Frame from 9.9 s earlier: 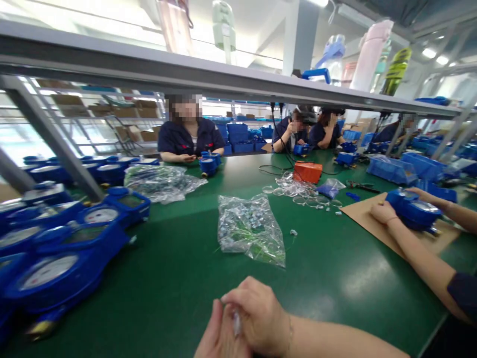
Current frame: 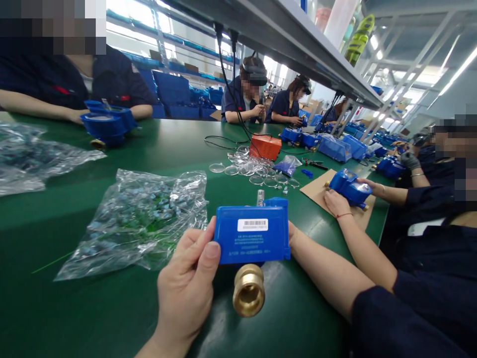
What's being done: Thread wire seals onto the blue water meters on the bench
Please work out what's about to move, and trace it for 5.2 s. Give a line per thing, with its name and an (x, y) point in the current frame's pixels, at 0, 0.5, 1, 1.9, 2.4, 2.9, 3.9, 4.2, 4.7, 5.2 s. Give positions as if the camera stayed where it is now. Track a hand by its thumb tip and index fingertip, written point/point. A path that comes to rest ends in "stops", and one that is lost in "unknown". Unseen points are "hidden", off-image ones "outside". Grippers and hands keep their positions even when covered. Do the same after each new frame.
blue water meter: (252, 241) (254, 242) (249, 253) (254, 251) stops
wire seal with green wire: hidden hidden hidden hidden (54, 353) outside outside hidden (294, 320) (289, 291)

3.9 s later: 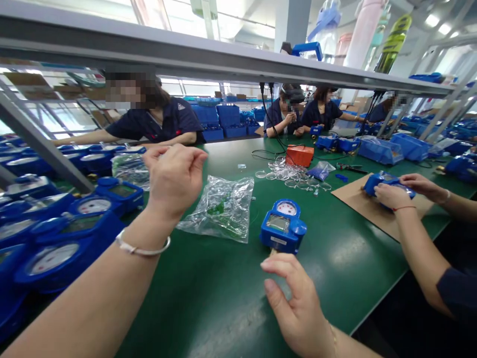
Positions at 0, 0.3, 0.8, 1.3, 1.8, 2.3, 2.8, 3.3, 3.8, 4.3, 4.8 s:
wire seal with green wire: (205, 159) (274, 297) (305, 260) (305, 249) (303, 248) (303, 249) (302, 256) (323, 272) (310, 263) (308, 269) (307, 269)
left hand: (202, 163)/(200, 163) (254, 299)/(268, 303) (290, 267)/(292, 263) (298, 256)/(300, 253) (298, 255)/(300, 253) (297, 255)/(300, 254) (295, 268)/(295, 279) (303, 301)/(307, 311) (299, 271)/(301, 276) (298, 273)/(299, 283) (298, 272)/(298, 283)
right hand: (274, 289)/(266, 273) (282, 308)/(278, 283) (321, 258)/(316, 255) (312, 248)/(310, 246) (312, 249)/(309, 247) (312, 248)/(309, 246) (309, 257)/(300, 247) (324, 273)/(322, 267) (313, 267)/(312, 253) (310, 280)/(312, 265) (309, 280)/(311, 266)

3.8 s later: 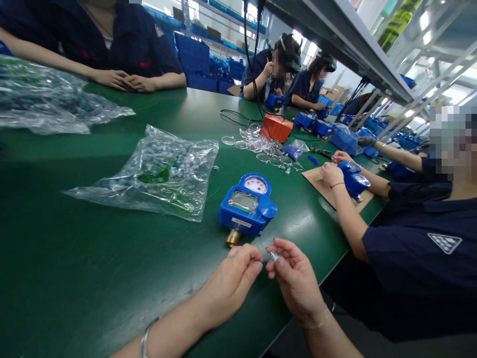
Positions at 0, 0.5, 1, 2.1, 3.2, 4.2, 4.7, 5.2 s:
wire seal with green wire: (273, 256) (270, 262) (269, 263) (265, 261) (262, 261) (263, 259) (257, 263) (252, 268)
left hand: (259, 265)/(261, 270) (258, 268)/(257, 279) (258, 267)/(256, 279) (266, 260)/(263, 265) (260, 258)/(267, 262) (260, 261)/(259, 248) unknown
right hand: (277, 261)/(276, 244) (270, 275)/(276, 259) (269, 276)/(274, 261) (265, 269)/(269, 260) (264, 271)/(257, 268) (268, 266)/(262, 278) (302, 160)/(271, 169) (254, 269)/(247, 268)

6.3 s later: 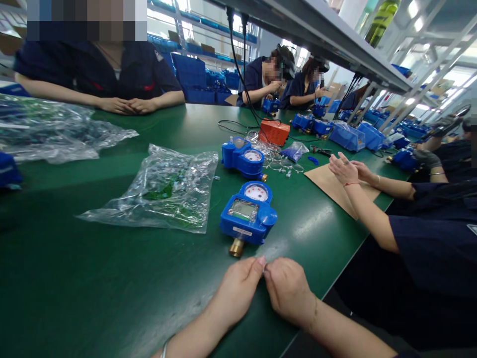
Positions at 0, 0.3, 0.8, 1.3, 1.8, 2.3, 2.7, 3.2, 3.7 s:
blue water meter: (248, 213) (248, 213) (248, 213) (248, 213) (248, 213) (248, 213) (248, 213) (255, 213) (263, 214)
wire seal with green wire: (265, 266) (265, 266) (266, 261) (265, 256) (263, 259) (259, 255) (253, 254) hidden hidden
wire seal with green wire: hidden hidden hidden hidden hidden hidden hidden (197, 228) (254, 290)
left hand: (265, 257)/(264, 280) (264, 255)/(264, 278) (265, 252)/(264, 272) (264, 250)/(263, 269) (262, 248)/(262, 266) (258, 250)/(258, 268) (217, 226)/(214, 225) (199, 237)/(200, 239) (253, 315)/(255, 316)
right hand: (267, 274)/(263, 279) (266, 271)/(262, 273) (266, 266)/(262, 267) (266, 259)/(265, 272) (264, 257)/(267, 264) (260, 258)/(264, 265) (257, 254)/(279, 217) (281, 226)/(274, 199) (269, 314)/(255, 285)

